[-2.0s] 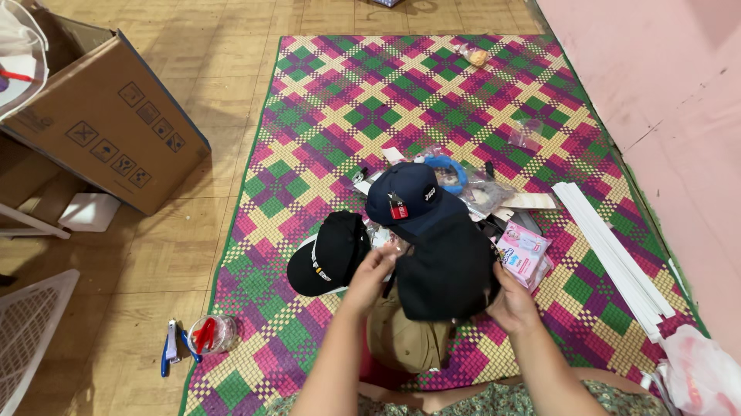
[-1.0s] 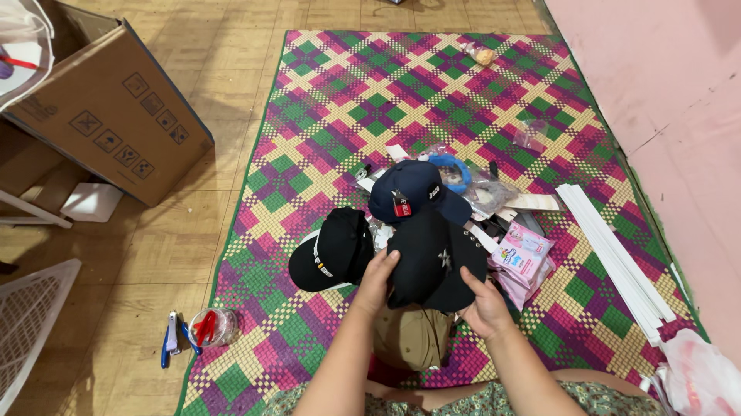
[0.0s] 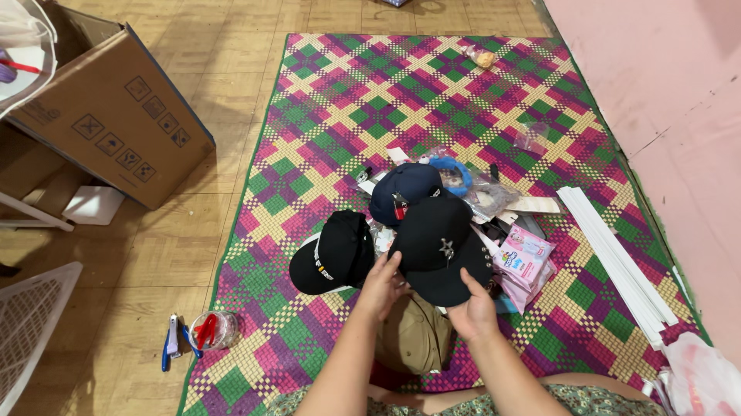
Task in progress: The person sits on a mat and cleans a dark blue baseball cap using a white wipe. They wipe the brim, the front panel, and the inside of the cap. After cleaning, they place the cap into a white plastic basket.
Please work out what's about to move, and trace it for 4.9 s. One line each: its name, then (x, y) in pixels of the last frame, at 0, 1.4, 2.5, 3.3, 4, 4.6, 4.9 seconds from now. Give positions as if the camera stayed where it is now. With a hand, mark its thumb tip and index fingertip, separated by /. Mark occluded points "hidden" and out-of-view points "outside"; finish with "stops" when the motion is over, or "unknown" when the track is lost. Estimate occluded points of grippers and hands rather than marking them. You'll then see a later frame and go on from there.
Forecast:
black cap with star emblem: (441, 250) (436, 272) (433, 256) stops
dark blue baseball cap: (406, 190) (413, 191) (462, 244) (422, 234) (429, 299) (427, 311) (425, 300)
left hand: (397, 255)/(403, 248) (409, 274)/(405, 276) (363, 241)/(364, 228) (372, 242)/(378, 230) (402, 276)/(406, 271) (409, 281)/(415, 272) (407, 268)/(410, 265)
right hand: (464, 270)/(451, 255) (459, 204)/(458, 201) (487, 270)/(472, 262) (462, 278)/(461, 271) (488, 243)/(475, 241) (444, 284)/(433, 275) (454, 260)/(446, 248)

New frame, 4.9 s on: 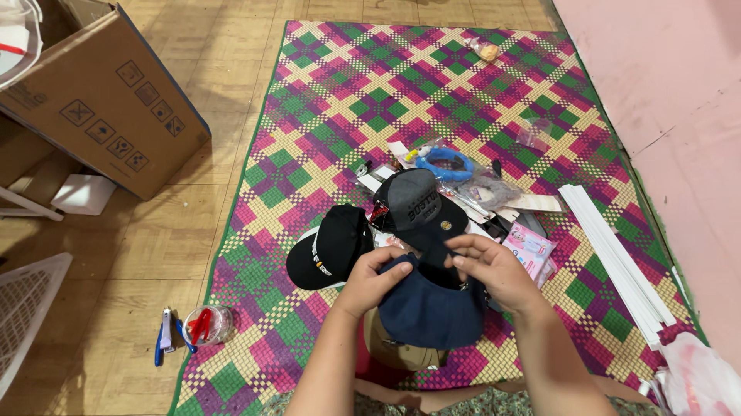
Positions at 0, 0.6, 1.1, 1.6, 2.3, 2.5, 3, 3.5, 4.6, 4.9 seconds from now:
dark blue baseball cap: (431, 305) (428, 311) (427, 315) (430, 317) (424, 321) (424, 321) (426, 323) (421, 321) (420, 310) (418, 313)
right hand: (457, 260)/(449, 248) (453, 256)/(436, 247) (445, 270)/(433, 256) (442, 259)/(439, 260) (431, 268)/(425, 267) (431, 273)/(426, 273) (428, 273)/(425, 268) (414, 269)/(410, 266) stops

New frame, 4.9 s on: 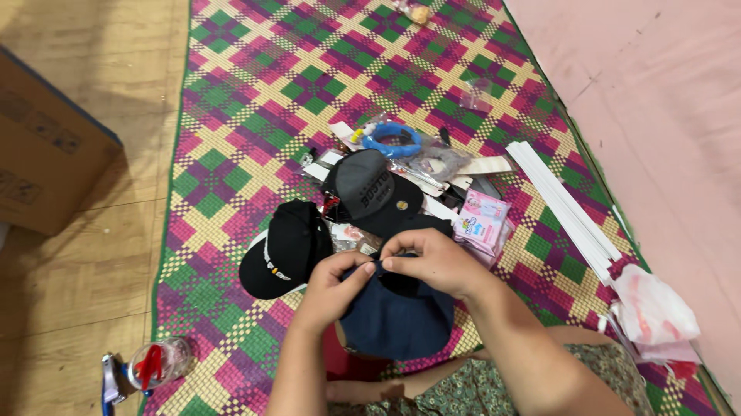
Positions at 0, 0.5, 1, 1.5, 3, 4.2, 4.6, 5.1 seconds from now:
dark blue baseball cap: (396, 312) (395, 310) (398, 320) (400, 317) (386, 320) (406, 313) (413, 303) (376, 248)
left hand: (372, 270)/(373, 270) (369, 261)/(360, 259) (373, 268)/(369, 268) (363, 262)/(361, 265) (337, 266)/(336, 271) (384, 277)/(386, 286) (396, 274)/(404, 266) (365, 267)/(371, 241)
right hand: (386, 266)/(383, 265) (382, 270)/(373, 253) (383, 278)/(375, 255) (383, 274)/(383, 254) (416, 278)/(392, 256) (405, 253)/(388, 258) (413, 241)/(405, 240) (392, 296)/(373, 293)

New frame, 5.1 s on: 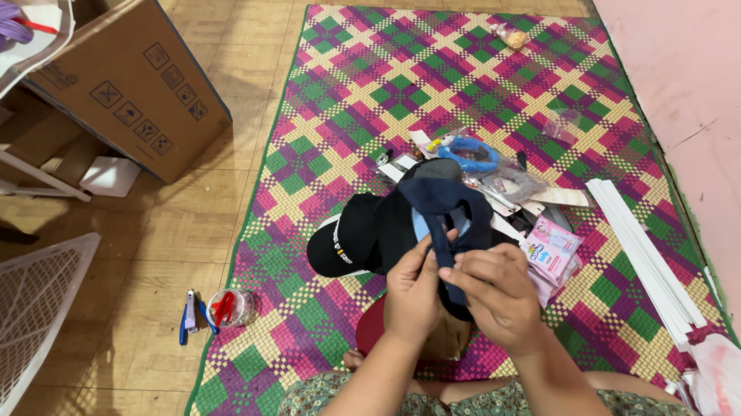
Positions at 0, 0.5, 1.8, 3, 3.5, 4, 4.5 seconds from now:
dark blue baseball cap: (452, 237) (459, 245) (460, 259) (460, 259) (458, 257) (447, 253) (438, 261)
left hand: (437, 253)/(445, 232) (442, 255)/(444, 228) (463, 272)/(470, 258) (453, 269)/(463, 254) (452, 256)/(456, 262) (419, 239)/(417, 248) (444, 259)/(455, 265)
right hand: (460, 281)/(445, 272) (465, 291)/(453, 283) (465, 249)/(470, 241) (481, 255)/(480, 248) (456, 283)/(470, 262) (459, 292)/(468, 275) (461, 295)/(467, 289)

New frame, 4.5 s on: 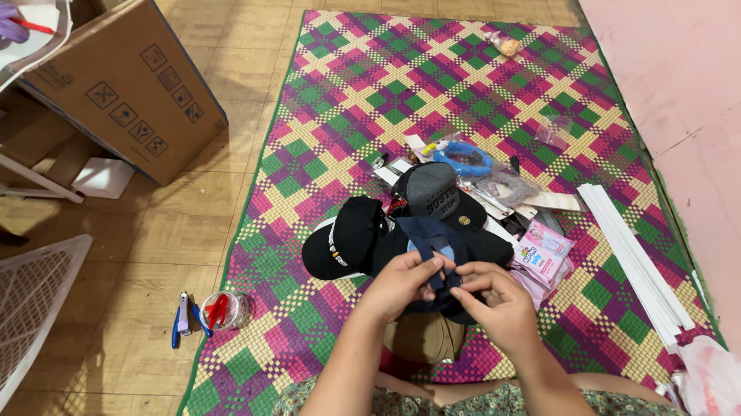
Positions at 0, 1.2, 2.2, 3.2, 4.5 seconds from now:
dark blue baseball cap: (435, 261) (436, 272) (427, 273) (427, 273) (432, 300)
left hand: (442, 259)/(452, 265) (447, 262)/(440, 263) (443, 270)/(437, 266) (440, 271)/(438, 263) (430, 276)/(434, 267)
right hand: (459, 295)/(464, 289) (458, 289)/(464, 269) (449, 290)/(457, 270) (455, 280)/(455, 260) (450, 294)/(454, 286)

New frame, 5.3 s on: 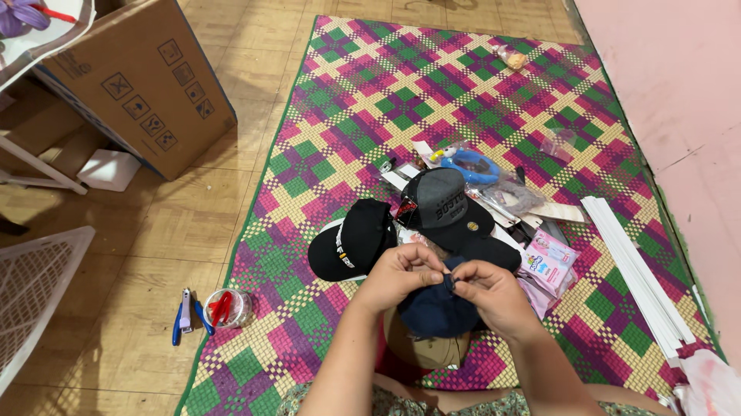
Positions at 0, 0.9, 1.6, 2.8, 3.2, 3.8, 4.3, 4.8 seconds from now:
dark blue baseball cap: (440, 302) (438, 301) (438, 300) (445, 293) (451, 293) (446, 299) (449, 298) (457, 296)
left hand: (437, 276)/(437, 269) (436, 275)/(436, 267) (435, 273)/(436, 266) (443, 257)/(441, 253) (436, 259)/(428, 259) (445, 266)/(436, 284) (445, 265)/(446, 261) (451, 264)/(450, 259)
right hand: (457, 285)/(454, 279) (461, 273)/(456, 267) (461, 273)/(458, 267) (468, 267)/(471, 260) (476, 256)/(472, 249) (457, 278)/(458, 269) (458, 264)/(462, 253) (462, 260)/(462, 253)

